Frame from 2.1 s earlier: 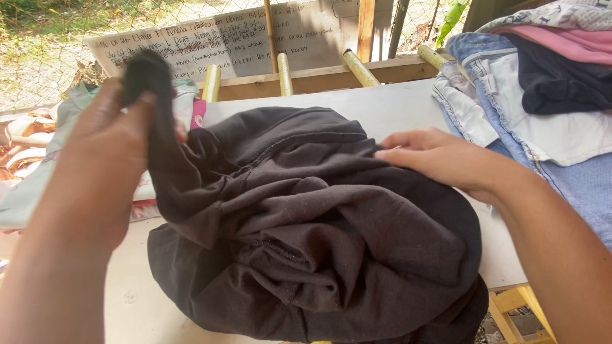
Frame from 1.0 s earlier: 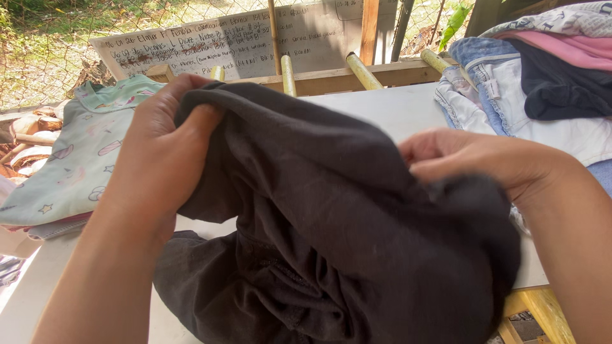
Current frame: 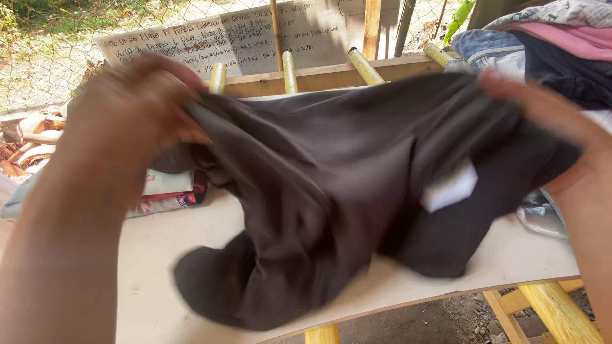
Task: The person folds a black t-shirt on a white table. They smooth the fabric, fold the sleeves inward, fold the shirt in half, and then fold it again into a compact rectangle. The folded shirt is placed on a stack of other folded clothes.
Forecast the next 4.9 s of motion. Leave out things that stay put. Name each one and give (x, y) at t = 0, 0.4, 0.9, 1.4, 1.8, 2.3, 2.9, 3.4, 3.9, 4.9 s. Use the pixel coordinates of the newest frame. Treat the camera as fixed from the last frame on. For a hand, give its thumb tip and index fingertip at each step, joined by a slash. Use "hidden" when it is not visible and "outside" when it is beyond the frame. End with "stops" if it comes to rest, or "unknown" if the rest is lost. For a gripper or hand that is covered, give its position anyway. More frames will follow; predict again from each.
black t-shirt: (339, 182) (339, 176) (335, 158) (324, 139) (337, 137) (322, 139) (339, 155) (337, 123) (313, 163) (333, 152)
left hand: (182, 91)/(197, 90) (309, 167)/(288, 181) (290, 165)/(292, 146) (279, 163)/(255, 108) (142, 124)/(157, 105) (73, 110)/(105, 101) (204, 156)/(181, 108) outside (194, 135)/(187, 142) (177, 144)/(158, 134)
right hand: (489, 75)/(471, 89) (421, 136)/(423, 151) (468, 91)/(452, 97) (482, 102)/(475, 97) (537, 81)/(538, 67) (566, 60)/(554, 42) (506, 82)/(529, 31) (541, 44)/(536, 29) (411, 173)/(413, 143) (579, 117)/(593, 107)

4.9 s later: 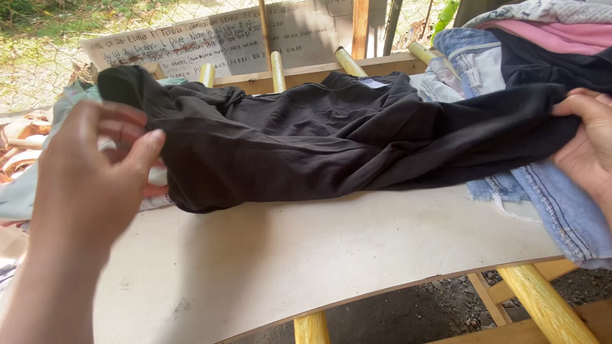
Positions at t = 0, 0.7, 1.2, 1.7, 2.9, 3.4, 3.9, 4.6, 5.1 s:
black t-shirt: (320, 143) (335, 135) (319, 158) (293, 164) (314, 192) (305, 167) (307, 164) (292, 161) (276, 146)
left hand: (163, 137)/(143, 128) (104, 109)/(110, 119) (108, 116)/(118, 113) (99, 206)/(101, 196) (174, 27)/(170, 33) (182, 64)/(176, 67) (154, 74)/(128, 75) (117, 154)/(65, 135) (19, 167)/(30, 181)
right hand: (557, 105)/(569, 94) (575, 75)/(541, 85) (558, 93)/(555, 86) (533, 153)/(505, 141) (407, 54)/(411, 55) (380, 59)/(385, 48) (434, 115)/(433, 86) (542, 164)/(513, 121) (547, 159)/(550, 143)

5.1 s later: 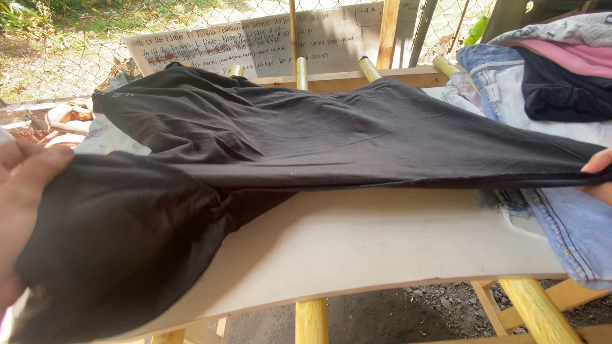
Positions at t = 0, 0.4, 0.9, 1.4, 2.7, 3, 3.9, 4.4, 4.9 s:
black t-shirt: (292, 148) (295, 167) (302, 164) (303, 175) (304, 178) (302, 176) (295, 182) (300, 185) (292, 185)
left hand: (70, 152)/(77, 165) (162, 161)/(154, 175) (137, 222)/(140, 207) (127, 287)/(107, 260) (169, 84)/(186, 85) (134, 69)/(137, 71) (147, 94)/(163, 87) (142, 81)/(155, 85) (110, 56)/(136, 74)
right hand: (563, 179)/(567, 162) (537, 190)/(551, 185) (543, 180)/(534, 169) (536, 207)/(526, 195) (304, 177)/(300, 149) (303, 179)/(300, 150) (305, 183)/(300, 154) unknown

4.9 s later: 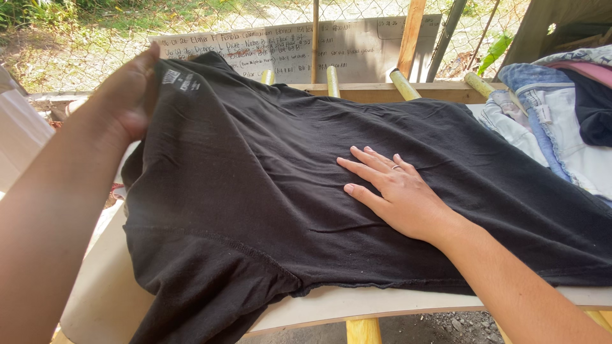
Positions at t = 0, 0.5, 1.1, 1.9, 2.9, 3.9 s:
left hand: (157, 46)/(180, 66) (144, 89)/(150, 100) (201, 39)/(201, 41) (238, 48)/(220, 45) (230, 76)/(222, 65) (231, 67)/(212, 60)
right hand: (348, 191)/(342, 161) (349, 189)/(341, 158) (438, 100)/(438, 93) (443, 100)/(458, 94) (457, 108)/(446, 99) (445, 125)/(459, 120)

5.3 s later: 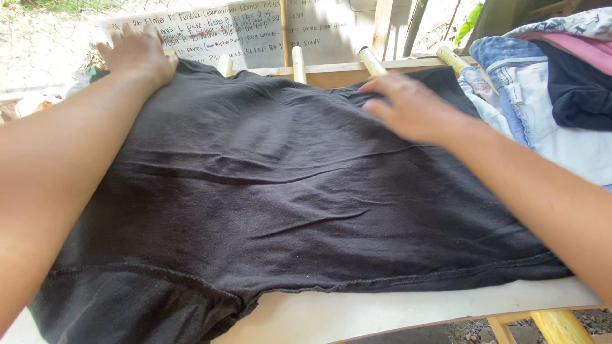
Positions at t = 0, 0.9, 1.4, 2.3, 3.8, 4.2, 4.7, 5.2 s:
black t-shirt: (292, 186) (303, 183) (301, 185) (261, 188) (294, 159) (272, 137) (272, 131) (266, 129)
left hand: (180, 58)/(159, 39) (344, 195)/(332, 150) (346, 225)/(340, 172) (41, 207)/(27, 257) (143, 107)/(122, 100) (103, 44)/(98, 45) (94, 132)/(69, 130) (69, 132)/(58, 133)
right hand: (370, 108)/(368, 91) (416, 178)/(420, 141) (347, 250)/(342, 192) (235, 240)/(232, 239) (452, 273)/(448, 231) (530, 160)/(518, 144) (488, 80)/(489, 61) (494, 107)/(497, 102)

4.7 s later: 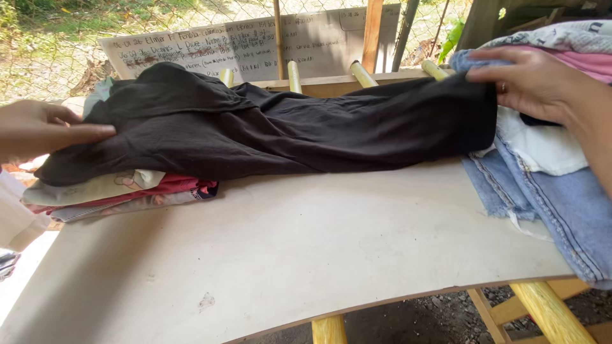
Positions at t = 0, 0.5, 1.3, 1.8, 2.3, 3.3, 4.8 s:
black t-shirt: (277, 129) (267, 130) (263, 130) (257, 129) (266, 130) (280, 148) (298, 151)
left hand: (107, 132)/(81, 130) (81, 132)/(69, 133) (71, 106)/(65, 112) (70, 102)/(53, 100) (61, 151)/(49, 156) (48, 169)/(31, 171) (169, 70)/(129, 75)
right hand: (469, 82)/(469, 66) (476, 106)/(478, 102) (446, 114)/(450, 102) (442, 127)/(464, 109) (441, 118)/(454, 122) (476, 134)/(473, 110) (289, 106)/(287, 98)

